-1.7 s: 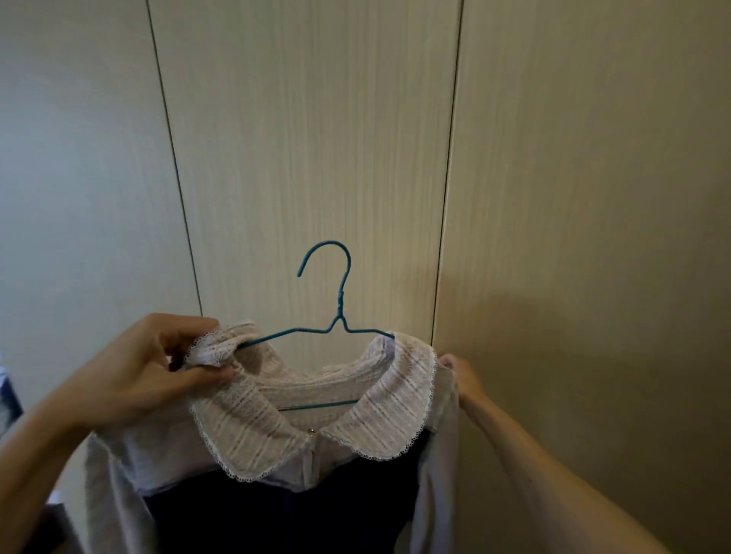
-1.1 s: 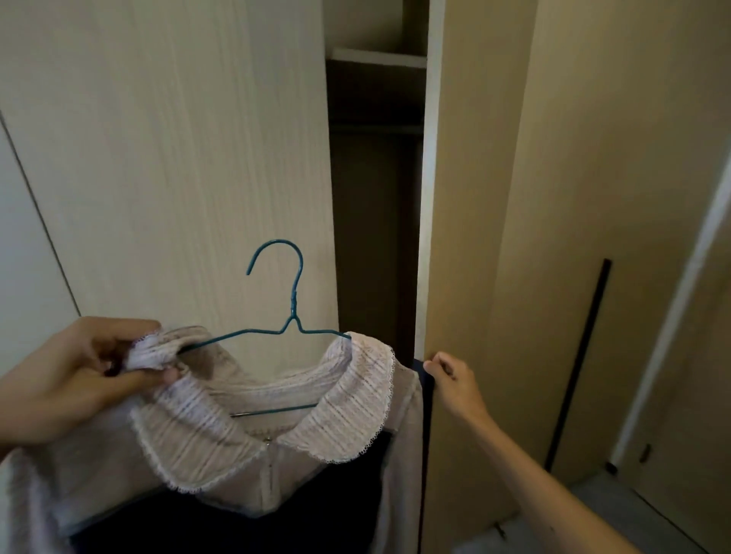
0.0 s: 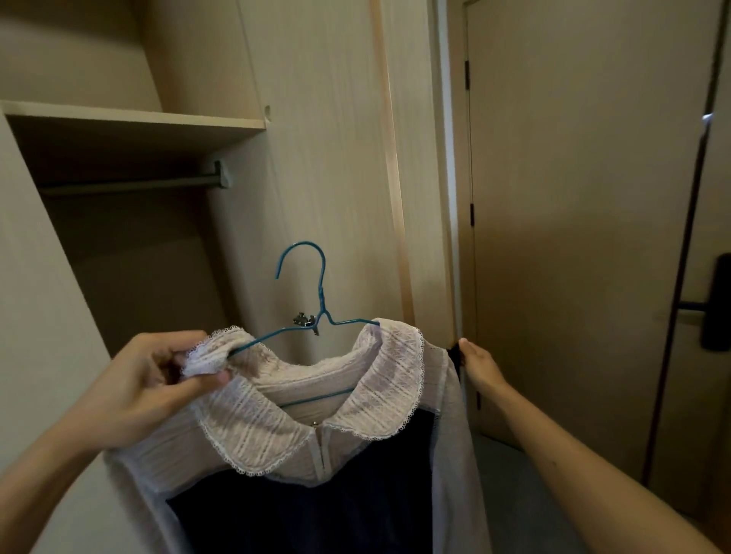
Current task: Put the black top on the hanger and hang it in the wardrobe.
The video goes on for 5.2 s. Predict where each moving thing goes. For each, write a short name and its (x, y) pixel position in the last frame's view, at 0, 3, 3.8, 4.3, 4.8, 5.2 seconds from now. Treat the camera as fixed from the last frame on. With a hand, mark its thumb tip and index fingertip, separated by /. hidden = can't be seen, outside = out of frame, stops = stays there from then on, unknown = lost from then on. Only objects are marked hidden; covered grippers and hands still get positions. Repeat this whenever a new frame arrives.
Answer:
black top with pale collar and sleeves: (314, 485) hidden outside outside outside outside
teal wire hanger: (323, 316) hidden outside outside outside outside

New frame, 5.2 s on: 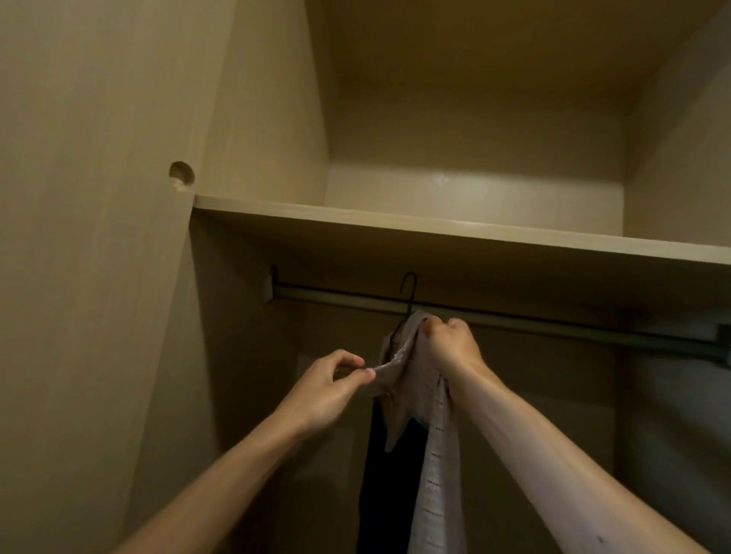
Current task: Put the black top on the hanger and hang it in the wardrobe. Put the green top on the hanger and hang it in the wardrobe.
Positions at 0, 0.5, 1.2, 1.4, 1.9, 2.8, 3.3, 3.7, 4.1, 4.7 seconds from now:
black top with pale collar and sleeves: (409, 440) (384, 447) outside outside outside hidden hidden hidden hidden hidden
teal wire hanger: (408, 313) (390, 340) (415, 360) (442, 386) hidden hidden hidden hidden hidden hidden
left hand: (372, 366)/(369, 360) (360, 381)/(359, 377) (354, 457)/(351, 441) outside unknown
right hand: (430, 319)/(428, 324) (396, 365)/(393, 373) (393, 412)/(412, 398) (353, 473)/(378, 438) unknown

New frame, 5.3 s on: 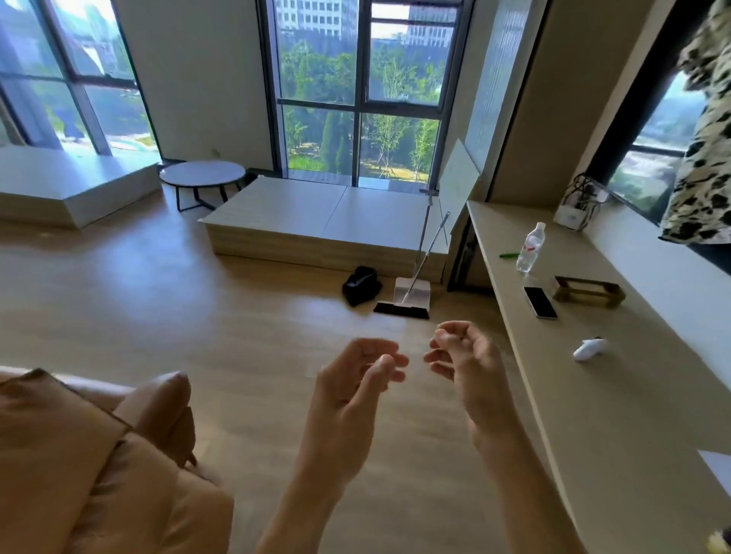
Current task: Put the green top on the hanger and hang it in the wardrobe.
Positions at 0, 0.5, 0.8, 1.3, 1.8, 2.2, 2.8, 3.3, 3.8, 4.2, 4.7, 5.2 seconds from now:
left hand: (390, 356)/(400, 349) (319, 203)/(326, 211) (296, 164)/(299, 172) (222, 143)/(226, 145) (145, 130)/(151, 131) (73, 118)/(76, 124) outside outside outside outside outside outside
right hand: (441, 331)/(433, 332) (354, 213)/(351, 215) (319, 178)/(317, 181) (239, 153)/(239, 156) (164, 142)/(165, 145) (88, 132)/(88, 134) outside outside outside outside outside outside

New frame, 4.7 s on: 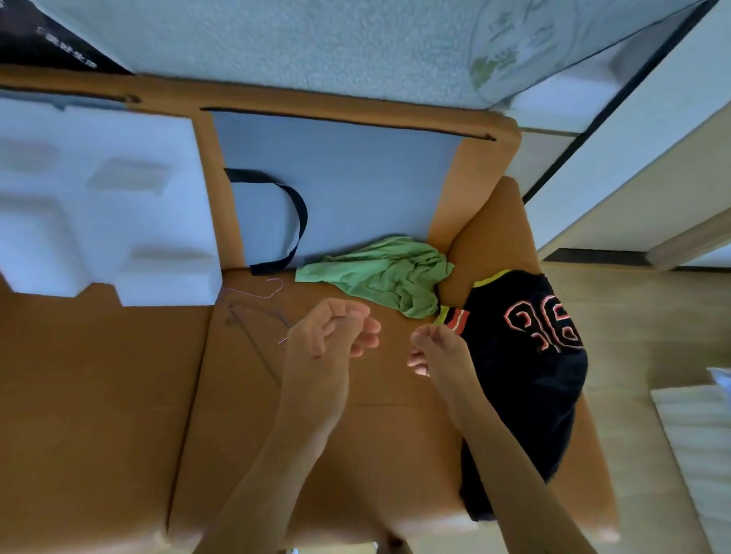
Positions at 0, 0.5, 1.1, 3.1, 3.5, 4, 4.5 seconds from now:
left hand: (352, 315)/(372, 317) (349, 244)/(357, 247) (353, 280)/(353, 285) unknown
right hand: (414, 337)/(411, 341) (400, 288)/(406, 280) (401, 294)/(408, 282) unknown

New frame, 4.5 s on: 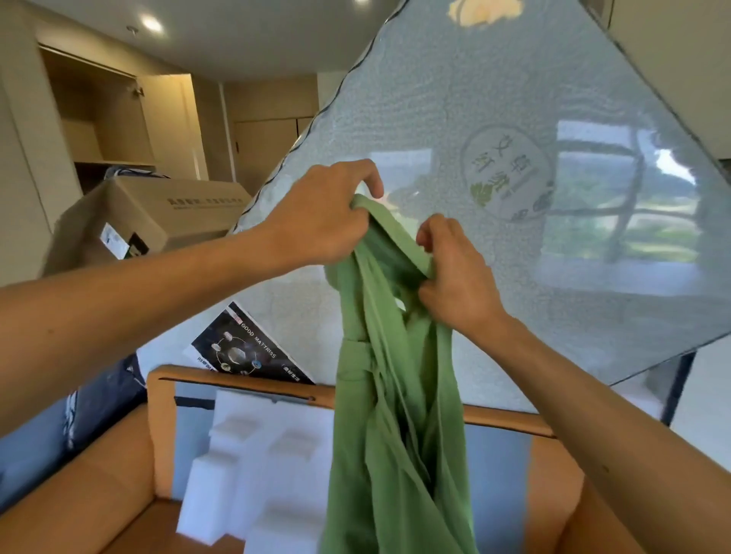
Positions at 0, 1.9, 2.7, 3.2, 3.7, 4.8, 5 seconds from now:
green short-sleeved top: (397, 400) outside hidden hidden outside (306, 448) (319, 443)
purple wire hanger: outside outside outside outside (384, 542) (446, 353) (406, 352)
left hand: (357, 200)/(383, 187) (231, 509)/(200, 525) unknown
right hand: (435, 282)/(425, 253) (359, 526)/(363, 528) outside outside outside (437, 344)/(440, 361) (393, 342)/(396, 359)

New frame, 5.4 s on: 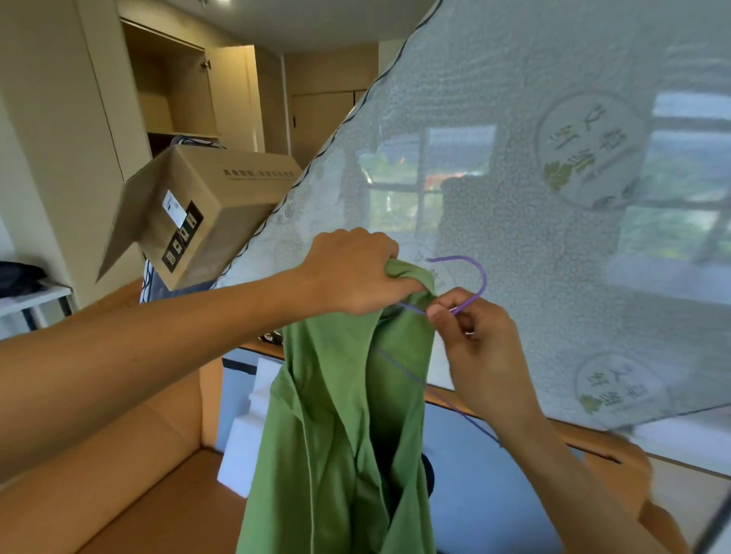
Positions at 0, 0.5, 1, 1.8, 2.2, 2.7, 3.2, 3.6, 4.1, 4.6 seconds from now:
green short-sleeved top: (348, 428) (346, 421) (336, 420) (371, 443) (360, 438) (372, 414) (368, 407) (381, 415) (379, 431) (391, 402)
purple wire hanger: (440, 326) (451, 300) (417, 219) (343, 296) (347, 276) (341, 250) (329, 246) (361, 265) (406, 305) (374, 231)
left hand: (420, 278)/(376, 275) (425, 282)/(388, 291) (392, 197)/(345, 210) (319, 283)/(291, 293) (321, 267)/(305, 270) (315, 243)/(295, 257) (302, 240)/(285, 253) (329, 260)/(318, 264) (363, 310)/(354, 306) (340, 232)/(315, 258)
right hand: (434, 307)/(434, 331) (445, 277)/(459, 285) (393, 458)/(417, 432) (497, 359)/(499, 361) (530, 349)/(538, 348) (530, 311)/(534, 316) (520, 299)/(518, 317) (501, 279)/(505, 304) (504, 272)/(511, 290) (509, 281)/(512, 286)

